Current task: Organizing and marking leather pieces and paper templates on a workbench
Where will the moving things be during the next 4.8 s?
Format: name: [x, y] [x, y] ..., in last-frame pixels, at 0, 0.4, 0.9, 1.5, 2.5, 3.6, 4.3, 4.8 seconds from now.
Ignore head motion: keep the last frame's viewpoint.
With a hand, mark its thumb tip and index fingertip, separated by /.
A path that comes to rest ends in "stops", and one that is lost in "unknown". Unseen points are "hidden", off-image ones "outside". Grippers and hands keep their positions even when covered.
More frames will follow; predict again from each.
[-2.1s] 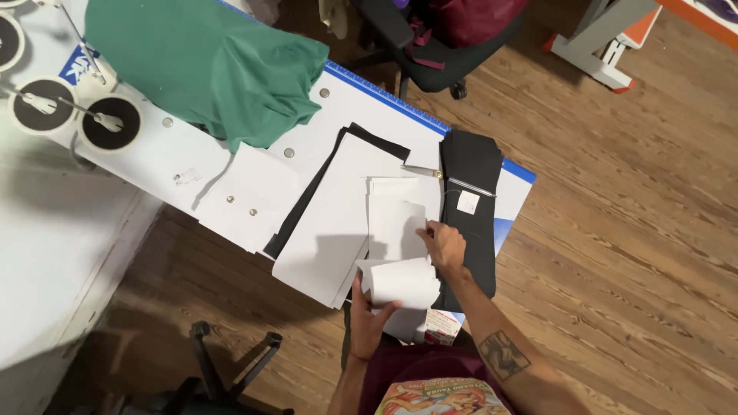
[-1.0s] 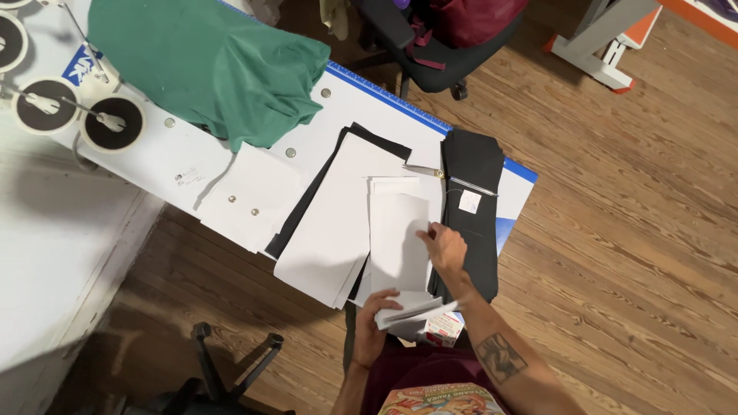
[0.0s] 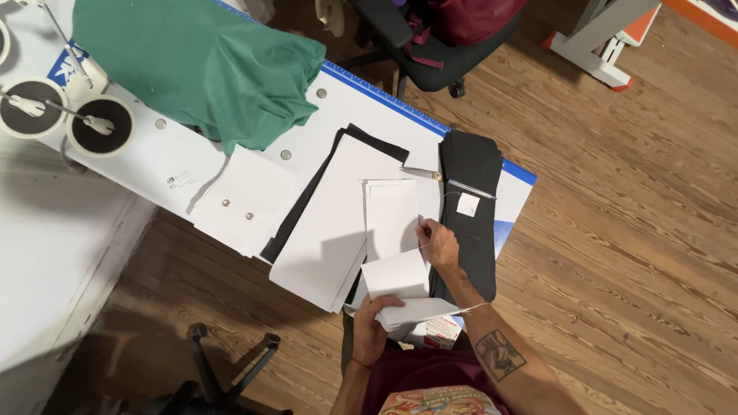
bundle of white paper templates: [415, 312] [415, 309] [407, 293] [388, 282] [407, 260] [443, 339] [396, 299] [396, 300]
white paper template strip: hidden hidden hidden hidden [417, 204] [404, 246] hidden hidden
left hand: [397, 313]/[401, 304] [398, 312]/[401, 303] [385, 298]/[389, 275] [404, 305]/[384, 272] [410, 283]/[387, 251] [433, 375]/[421, 347] [397, 309]/[361, 282] [400, 329]/[390, 311]
right hand: [417, 228]/[422, 234] [412, 227]/[422, 235] [447, 255]/[407, 265] [397, 292]/[396, 266] [427, 238]/[425, 236] [427, 233]/[434, 237] [409, 312]/[417, 281] [407, 232]/[426, 218]

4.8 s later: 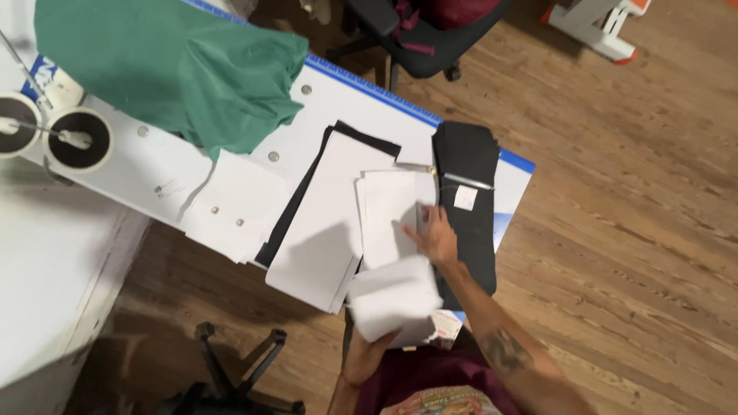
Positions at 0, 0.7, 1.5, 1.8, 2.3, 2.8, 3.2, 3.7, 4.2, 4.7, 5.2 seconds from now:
bundle of white paper templates: [393, 300] [391, 277] [386, 319] [398, 325] [393, 306] [389, 284] [396, 295] [379, 321] [368, 323] [370, 312] [362, 328]
white paper template strip: hidden hidden hidden hidden hidden [384, 228] [384, 228] [384, 228] [391, 245] hidden hidden
left hand: [398, 329]/[388, 310] [392, 292]/[377, 262] [400, 355]/[381, 336] [412, 355]/[403, 340] [403, 328]/[396, 315] [395, 303]/[387, 280] [394, 303]/[357, 276] [386, 340]/[380, 318] [365, 332]/[361, 319] [375, 334]/[369, 314] [370, 349]/[353, 322]
right hand: [403, 228]/[422, 212] [420, 260]/[405, 248] [400, 235]/[421, 233] [404, 225]/[415, 233] [396, 235]/[402, 229] [433, 275]/[400, 276] [406, 299]/[400, 284] [399, 248]/[416, 238] [412, 220]/[419, 223] [413, 313]/[391, 306] [391, 227]/[411, 228]

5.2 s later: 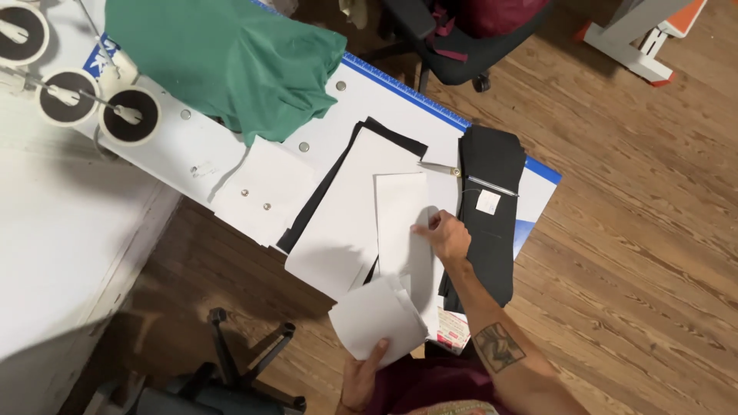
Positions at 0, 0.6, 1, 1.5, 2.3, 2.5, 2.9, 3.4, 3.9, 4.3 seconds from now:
bundle of white paper templates: [378, 320] [380, 323] [391, 296] [397, 317] [377, 319] [380, 321] [390, 316] [399, 326] [400, 327] [412, 315]
white paper template strip: [405, 236] [420, 237] hidden hidden hidden hidden hidden hidden hidden hidden
white paper template strip: hidden hidden [408, 223] [408, 223] [408, 223] [404, 234] [418, 227] [416, 231] [422, 235] hidden
left hand: [385, 340]/[369, 313] [369, 337]/[358, 315] [397, 323]/[389, 301] [394, 335]/[367, 298] [382, 339]/[361, 327] [381, 336]/[369, 320] [405, 351]/[393, 328] [414, 361]/[403, 339] [415, 366]/[405, 343] [423, 365]/[410, 333]
right hand: [414, 226]/[433, 229] [438, 223]/[438, 222] [423, 291]/[411, 273] [409, 324]/[407, 302] [411, 228]/[439, 232] [419, 222]/[433, 229] [433, 215]/[438, 213] [429, 212]/[439, 215] [442, 208]/[444, 189] [452, 276]/[432, 263]

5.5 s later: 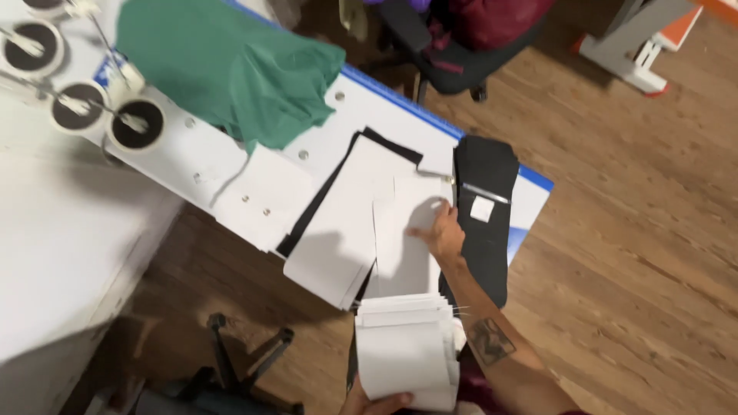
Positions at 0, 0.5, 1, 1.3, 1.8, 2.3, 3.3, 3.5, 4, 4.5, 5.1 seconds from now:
bundle of white paper templates: [406, 349] [391, 361] [376, 373] [376, 313] [361, 332] [372, 341] [386, 327] [386, 342] [390, 322] [407, 315] [362, 320]
white paper template strip: [413, 240] [415, 254] [408, 273] hidden hidden hidden hidden hidden hidden hidden hidden
right hand: [406, 230]/[439, 200] [410, 226]/[443, 195] [418, 245]/[430, 230] [431, 319]/[403, 313] [377, 348]/[363, 318] [404, 230]/[418, 196] [417, 243]/[418, 234] [404, 228]/[415, 195] [414, 237]/[408, 230] [424, 302]/[416, 309] [382, 338]/[380, 309]

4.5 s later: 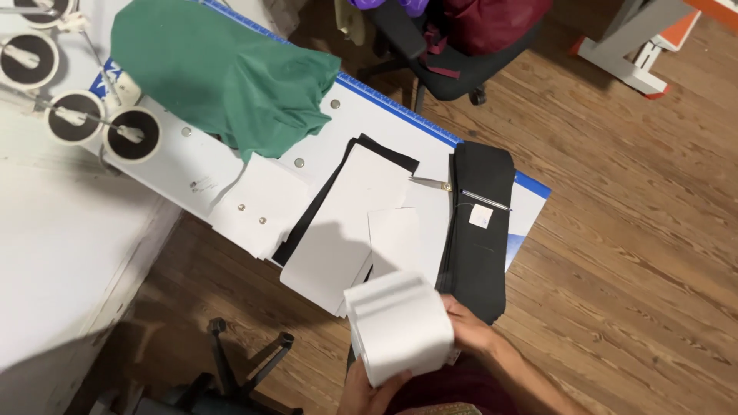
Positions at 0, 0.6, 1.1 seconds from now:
bundle of white paper templates: [399, 326] [356, 331] [357, 338]
left hand: [408, 371]/[390, 333] [382, 382]/[332, 349] [382, 379]/[352, 365]
right hand: [417, 312]/[409, 319] [374, 351]/[373, 320] [384, 260]/[381, 237]

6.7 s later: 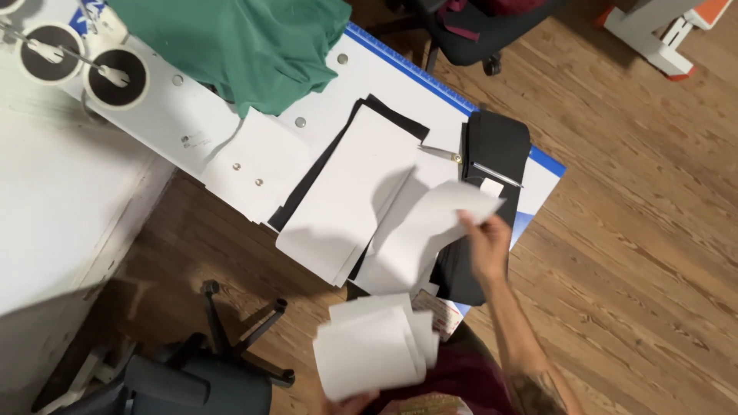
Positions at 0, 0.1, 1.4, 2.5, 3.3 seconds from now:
bundle of white paper templates: [372, 347] [358, 308] [413, 223] [405, 216] [405, 216]
white paper template strip: [429, 234] [488, 235] hidden hidden hidden
left hand: [376, 381]/[345, 351] [364, 348]/[349, 324] [393, 265]/[381, 234] [355, 203]/[343, 179] [364, 258]/[365, 212]
right hand: [462, 216]/[464, 211] [508, 247]/[510, 243] [427, 208]/[458, 186] [461, 151]/[464, 144] [372, 263]/[373, 254]

